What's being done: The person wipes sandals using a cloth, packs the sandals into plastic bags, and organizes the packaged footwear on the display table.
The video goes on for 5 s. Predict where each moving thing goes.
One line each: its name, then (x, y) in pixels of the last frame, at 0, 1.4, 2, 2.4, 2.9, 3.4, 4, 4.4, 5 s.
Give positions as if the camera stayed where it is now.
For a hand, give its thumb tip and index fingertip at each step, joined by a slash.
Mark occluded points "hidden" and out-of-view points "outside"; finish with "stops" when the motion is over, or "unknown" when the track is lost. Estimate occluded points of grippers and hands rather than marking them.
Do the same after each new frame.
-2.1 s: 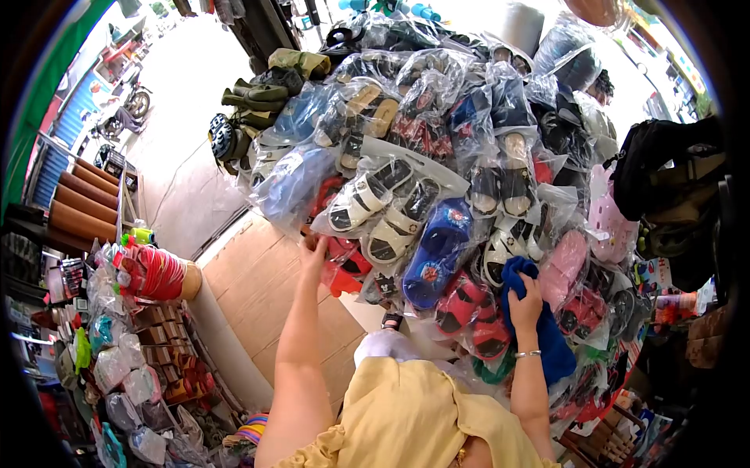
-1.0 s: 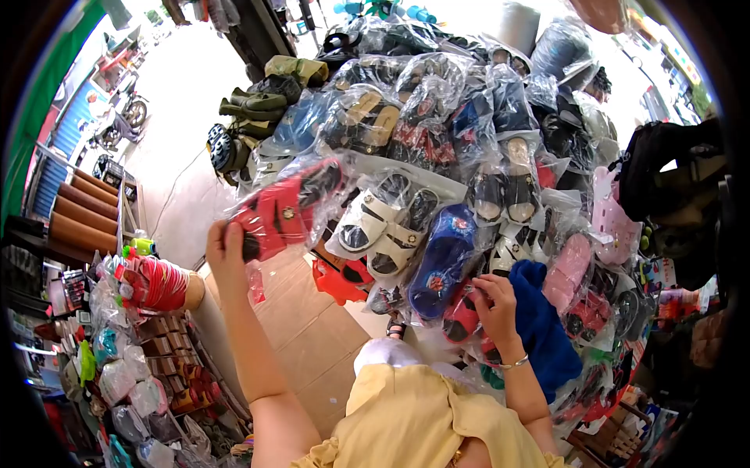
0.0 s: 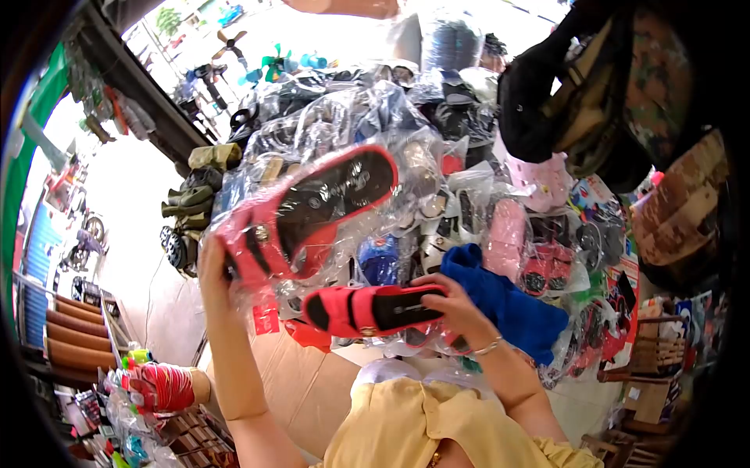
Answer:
red-topped plastic bag with red sandal: (307, 219) (403, 265) (387, 274) (403, 278) (395, 278) (384, 274) (393, 283) (388, 286) (410, 269)
red sandal with black insole: (375, 309) (462, 290) (460, 316) (464, 334) (450, 332) (448, 318) (433, 317) (411, 303) hidden
left hand: (212, 238)/(227, 222) (407, 228)/(409, 241) (454, 264)/(454, 260) (457, 311)/(466, 301) (443, 306)/(440, 301) (425, 300)/(423, 289) (427, 326)/(434, 315) (434, 332)/(440, 322) (400, 291)/(397, 282)
right hand: (420, 299)/(413, 282) (485, 326)/(496, 281) (473, 337)/(481, 300) (467, 325)/(465, 302) (461, 329)/(468, 294) (467, 330)/(470, 300) (454, 324)/(461, 299) (434, 328)/(443, 297) (438, 304)/(441, 293)

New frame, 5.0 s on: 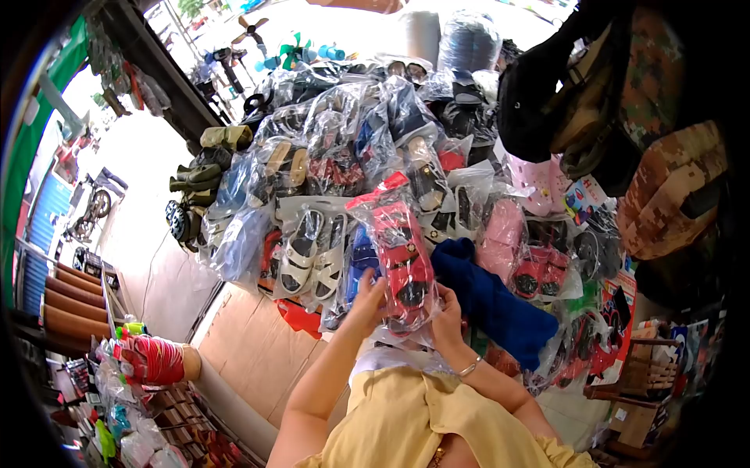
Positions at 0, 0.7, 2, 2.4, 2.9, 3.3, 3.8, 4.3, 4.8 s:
red-topped plastic bag with red sandal: (401, 257) (270, 227) (310, 233) (302, 230) (274, 232) (283, 239) (292, 240) (294, 308) hidden
bagged white and black sandals: (313, 252) (313, 252) (313, 252) (313, 252) (313, 252) (326, 261) (338, 239) (307, 252) (324, 241)
left hand: (389, 278)/(388, 269) (255, 278)/(239, 255) (298, 284)/(289, 255) (283, 268)/(281, 268) (268, 296)/(270, 290) (246, 270)/(231, 259) (271, 271)/(264, 260) (281, 292)/(278, 283) (317, 276)/(294, 243)
right hand: (425, 294)/(430, 284) (441, 295)/(437, 288) (317, 261)/(323, 243) (317, 258)/(318, 248) (289, 232)/(289, 227) (314, 274)/(318, 260) (351, 249)/(355, 245) (319, 264)/(318, 259) (405, 267)/(408, 243)

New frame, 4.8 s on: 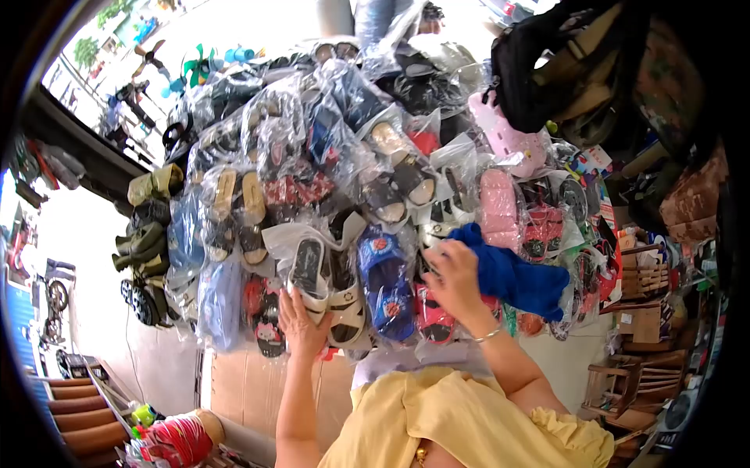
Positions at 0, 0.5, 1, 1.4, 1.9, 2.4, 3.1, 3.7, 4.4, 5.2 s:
blue cloth: (512, 277) (527, 270) (528, 271) (529, 270) (533, 271) (538, 271) (551, 274) (551, 274) (557, 302) (585, 325)
bagged white and black sandals: (323, 277) (310, 293) stops
bagged black sandals with beige insoles: (396, 174) (396, 174) (371, 146) (381, 163) (378, 174) stops
bagged pair of red and black sandals: (443, 316) (443, 316) (443, 316) (443, 316) (443, 316) (443, 316) (451, 268) (450, 307) stops
left hand: (326, 314)/(287, 288) (414, 236)/(399, 205) (364, 180)/(351, 143) (369, 216)/(395, 193) (415, 237)/(416, 206) (406, 271)/(410, 248) (430, 296)/(431, 268) (454, 319)/(465, 299) (546, 304)/(541, 279) (541, 310)/(556, 292)
right hand: (428, 277)/(429, 253) (527, 252)/(537, 234) (526, 262)/(536, 245) (524, 261)/(534, 244) (524, 261)/(533, 245) (522, 265)/(537, 247) (479, 279)/(491, 261) (464, 330)/(466, 328) (548, 329)/(564, 302) (573, 339)/(583, 314)

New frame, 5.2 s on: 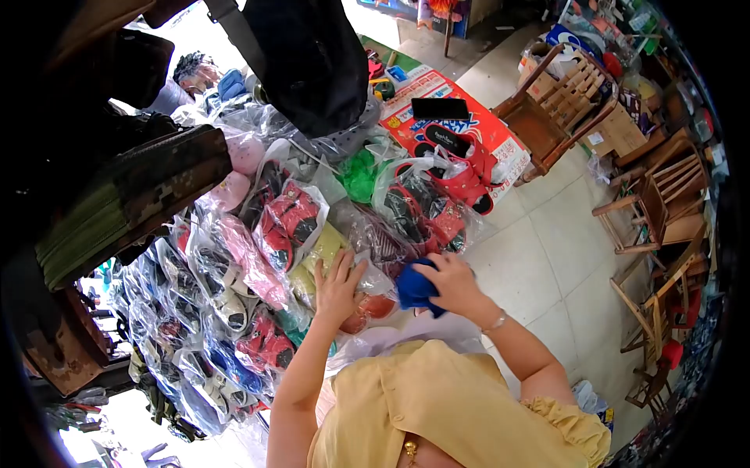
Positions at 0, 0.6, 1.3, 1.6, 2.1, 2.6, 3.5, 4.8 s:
blue cloth: (420, 285) (432, 288) (447, 242) (434, 226) (351, 244) (263, 301) (186, 390) (174, 395)
left hand: (359, 295)/(361, 265) (372, 301)/(366, 267) (402, 272)/(386, 239) (401, 273)/(385, 240) (313, 299)/(281, 281) (223, 355)/(199, 349) (226, 396)/(206, 398) (163, 385)/(153, 382)
right hand: (433, 298)/(416, 267) (444, 297)/(427, 267) (456, 259)/(442, 229) (434, 243)/(423, 211) (358, 256)/(340, 226) (274, 299)/(256, 275) (196, 390)/(178, 377) (181, 396)/(172, 379)

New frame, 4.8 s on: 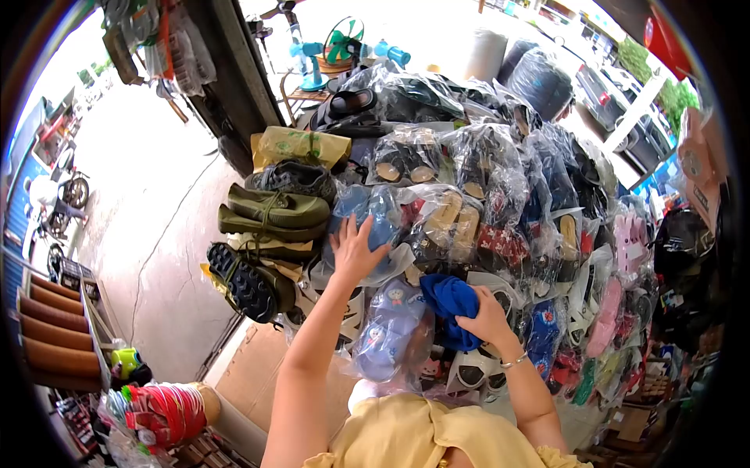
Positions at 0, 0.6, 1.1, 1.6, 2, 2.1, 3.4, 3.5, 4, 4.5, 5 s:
blue cloth: (451, 307) (467, 300) (467, 299) (469, 297) (466, 300) (465, 301) (446, 296) (423, 298) (477, 296) (457, 303) (447, 307)
bagged blue bear slippers: (367, 222) (326, 189) (386, 205) (376, 202) (370, 201) (371, 202) (372, 225) (372, 225) (372, 225) (372, 225) (376, 219)
bagged lavender slippers: (391, 331) (391, 331) (391, 331) (391, 331) (391, 331) (391, 331) (427, 324) (421, 329) (430, 342) (437, 339) (426, 352)
left hand: (382, 247)/(366, 219) (325, 202)/(319, 197) (389, 218)/(383, 194) (387, 251)/(401, 221) (372, 249)/(381, 231) (375, 250)/(377, 236) (437, 366)/(449, 335) (438, 363)/(449, 336) (418, 355)/(408, 325) (422, 356)/(419, 329) (385, 262)/(373, 216)
right hand: (458, 319)/(465, 287) (472, 310)/(482, 282) (469, 310)/(481, 280) (471, 310)/(485, 281) (469, 310)/(480, 281) (469, 309)/(480, 282) (454, 312)/(456, 274) (441, 318)/(437, 283) (490, 300)/(499, 273) (467, 317)/(474, 282) (456, 322)/(462, 290)

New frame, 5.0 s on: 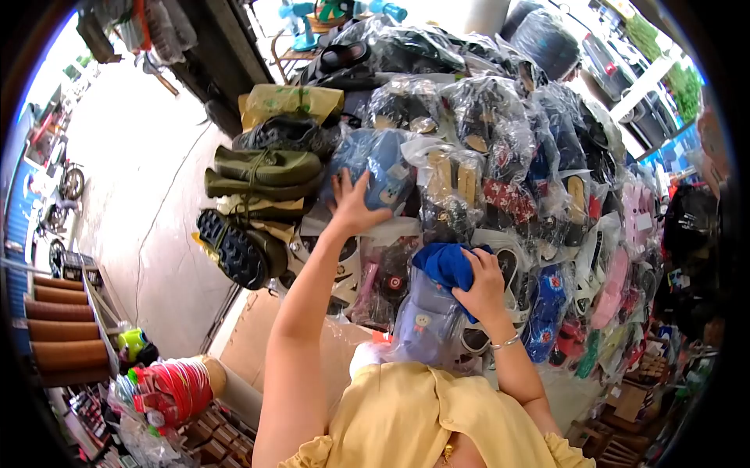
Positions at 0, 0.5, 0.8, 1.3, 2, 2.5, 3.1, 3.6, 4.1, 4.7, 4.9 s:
blue cloth: (449, 268) (451, 264) (453, 267) (458, 265) (464, 264) (469, 266) (460, 265) (486, 263) stops
bagged blue bear slippers: (370, 172) (376, 175) (374, 168) (389, 195) (367, 187) (426, 254) (412, 258) (406, 262) (399, 260) (389, 268) (386, 266)
bagged white strap sandals: (330, 271) (330, 271) (330, 271) (330, 271) (330, 271) (330, 271) (330, 271) (325, 245) (317, 253) (326, 246) (331, 242)
left hand: (382, 218)/(367, 169) (364, 160)/(362, 163) (386, 193)/(379, 161) (333, 154)/(323, 148) (326, 183)/(334, 188) (403, 269)/(401, 271) (406, 265)/(400, 261) (356, 295)/(349, 261) (289, 249)/(287, 254) (340, 273)/(334, 266) (345, 268)/(338, 254)
right hand: (459, 284)/(465, 249) (459, 285)/(469, 249) (459, 286)/(470, 249) (462, 286)/(474, 250) (467, 281)/(479, 246) (464, 279)/(474, 243) (462, 277)/(471, 242) (406, 301)/(423, 242) (407, 296)/(413, 273) (385, 278)/(386, 274) (387, 280)/(390, 272)

